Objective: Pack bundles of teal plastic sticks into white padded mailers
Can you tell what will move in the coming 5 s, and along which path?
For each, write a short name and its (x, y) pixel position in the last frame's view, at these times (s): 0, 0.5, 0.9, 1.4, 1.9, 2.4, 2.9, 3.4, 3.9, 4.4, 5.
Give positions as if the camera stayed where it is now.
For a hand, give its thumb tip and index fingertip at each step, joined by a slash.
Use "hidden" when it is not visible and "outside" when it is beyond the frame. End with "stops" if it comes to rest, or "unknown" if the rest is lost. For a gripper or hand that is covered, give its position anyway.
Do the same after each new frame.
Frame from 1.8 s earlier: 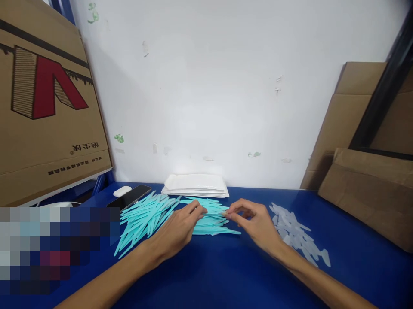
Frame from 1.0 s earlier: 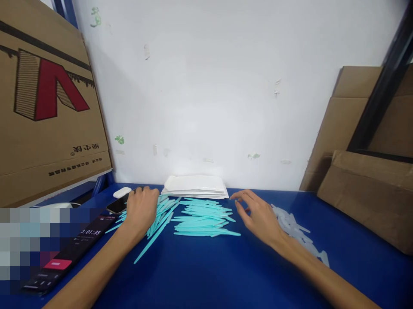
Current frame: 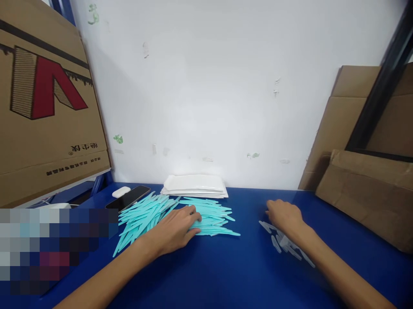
clear plastic cap: hidden (261, 208) (241, 202) (230, 203) (229, 204) (229, 197) (227, 202) (223, 210) (222, 205) hidden hidden
left hand: (198, 229)/(201, 224) (199, 227)/(198, 226) (198, 227)/(196, 227) (200, 222)/(197, 226) (197, 211)/(200, 210) (196, 207)/(200, 205) (197, 208)/(201, 206) (200, 213)/(206, 211) (199, 210)/(203, 209) (137, 199)/(141, 201) (185, 202)/(189, 202)
right hand: (272, 212)/(271, 213) (271, 208)/(263, 208) (245, 199)/(244, 201) (233, 207)/(228, 203) (235, 204)/(229, 204) (235, 202)/(228, 197) (231, 208)/(223, 204) (225, 214)/(216, 212) (224, 213)/(219, 202) (231, 207)/(224, 198) (260, 206)/(265, 211)

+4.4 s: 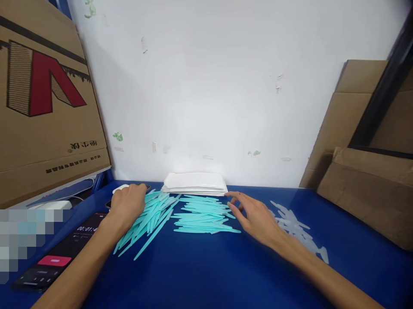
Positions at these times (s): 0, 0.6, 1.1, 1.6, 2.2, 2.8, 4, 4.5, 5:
teal plastic stick: hidden hidden hidden (205, 203) (208, 205) (209, 213) hidden hidden hidden
clear plastic cap: hidden (260, 209) (247, 199) (230, 205) (226, 207) (221, 214) hidden hidden hidden
left hand: (137, 197)/(140, 199) (184, 200)/(189, 200) (191, 204)/(195, 204) (195, 207)/(200, 205) (197, 208)/(200, 207) (203, 216)/(210, 214) (155, 194)/(155, 200) (198, 229)/(201, 219) (200, 227)/(199, 226)
right hand: (231, 205)/(224, 196) (260, 204)/(265, 209) (256, 202)/(247, 201) (236, 205)/(225, 200) (228, 210)/(223, 209) (224, 219)/(216, 215) (247, 200)/(243, 196) (269, 211)/(269, 210) (264, 205)/(263, 209)

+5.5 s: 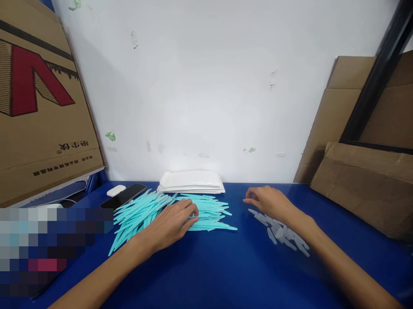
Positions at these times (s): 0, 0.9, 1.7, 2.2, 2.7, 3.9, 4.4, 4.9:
clear plastic cap: (247, 201) (226, 200) (222, 206) (217, 211) hidden hidden hidden hidden
teal plastic stick: hidden hidden hidden hidden hidden hidden (205, 223) (203, 207)
clear plastic cap: hidden hidden hidden hidden hidden (258, 221) (230, 198) (224, 199)
left hand: (197, 218)/(196, 219) (196, 215)/(195, 218) (196, 212)/(195, 216) (198, 213)/(197, 215) (141, 196)/(147, 197) (200, 229)/(201, 223) (200, 224)/(199, 224) (195, 211)/(194, 213)
right hand: (247, 200)/(249, 201) (226, 198)/(226, 200) (222, 207)/(222, 210) (219, 210)/(218, 212) (229, 197)/(223, 194) (254, 219)/(260, 222) (232, 200)/(225, 197) (227, 198)/(230, 199)

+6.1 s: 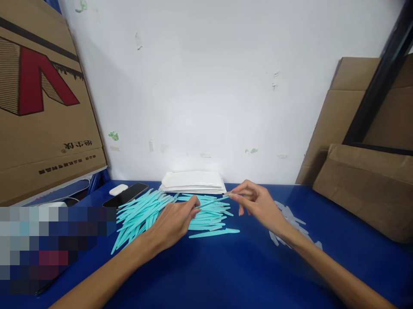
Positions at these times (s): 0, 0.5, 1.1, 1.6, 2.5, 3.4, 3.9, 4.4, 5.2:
teal plastic stick: (205, 204) (206, 207) (207, 212) (208, 213) (158, 190) hidden hidden hidden hidden
clear plastic cap: (226, 196) (226, 200) (224, 208) (223, 210) (167, 184) hidden hidden hidden hidden
teal plastic stick: (214, 233) (214, 233) (214, 233) (214, 233) (214, 233) (214, 233) (216, 232) (214, 220) (210, 202)
clear plastic cap: hidden hidden hidden hidden hidden hidden (265, 217) (251, 215) (235, 195)
left hand: (198, 209)/(197, 211) (201, 212)/(199, 213) (199, 218)/(199, 219) (198, 218)/(197, 222) (148, 194)/(150, 198) (206, 232)/(205, 226) (206, 235)/(207, 234) (205, 217)/(204, 222) (196, 202)/(199, 206)
right hand: (233, 194)/(235, 195) (230, 199)/(232, 202) (227, 210)/(234, 213) (227, 211)/(234, 216) (234, 193)/(229, 193) (263, 202)/(263, 199) (269, 215)/(269, 217) (247, 208)/(247, 210) (237, 190)/(236, 191)

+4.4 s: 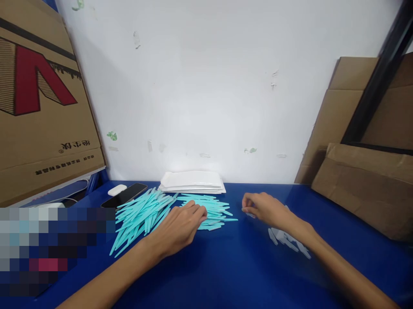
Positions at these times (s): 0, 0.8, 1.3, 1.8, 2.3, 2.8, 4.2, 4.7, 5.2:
teal plastic stick: (213, 220) (208, 202) (208, 201) (208, 205) (207, 207) (184, 192) (199, 225) (159, 186) hidden
clear plastic cap: (250, 215) (234, 194) (234, 192) (229, 199) (226, 206) (223, 195) (214, 223) (171, 177) hidden
left hand: (204, 217)/(203, 223) (195, 203)/(198, 206) (194, 202)/(197, 204) (200, 206)/(206, 204) (200, 210)/(209, 210) (176, 198)/(178, 200) (207, 227)/(197, 229) (169, 185)/(163, 182) (157, 192)/(153, 191)
right hand: (246, 208)/(246, 210) (235, 190)/(235, 191) (236, 188)/(235, 189) (231, 197)/(233, 199) (227, 206)/(231, 207) (227, 197)/(226, 193) (213, 222)/(215, 231) (228, 200)/(223, 191) (228, 202)/(222, 195)

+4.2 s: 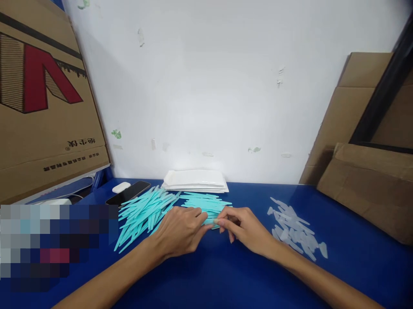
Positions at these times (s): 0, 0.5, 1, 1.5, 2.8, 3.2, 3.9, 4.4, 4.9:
teal plastic stick: (201, 223) (162, 184) hidden hidden hidden hidden hidden hidden hidden
clear plastic cap: (217, 222) (174, 175) hidden hidden hidden hidden hidden hidden hidden
clear plastic cap: hidden hidden hidden hidden (265, 208) (234, 202) (228, 204) (227, 204) (224, 211)
left hand: (209, 226)/(200, 227) (172, 183)/(166, 180) (160, 190)/(156, 188) (191, 207)/(191, 209) (198, 219)/(196, 218) (197, 218)/(195, 219) (192, 201)/(191, 208) (195, 202)/(192, 209) (202, 208)/(199, 215)
right hand: (216, 220)/(218, 230) (231, 199)/(226, 190) (232, 201)/(225, 194) (258, 202)/(258, 199) (270, 205)/(269, 210) (237, 198)/(235, 201) (230, 205)/(226, 205) (229, 207)/(226, 202) (227, 217)/(222, 213)

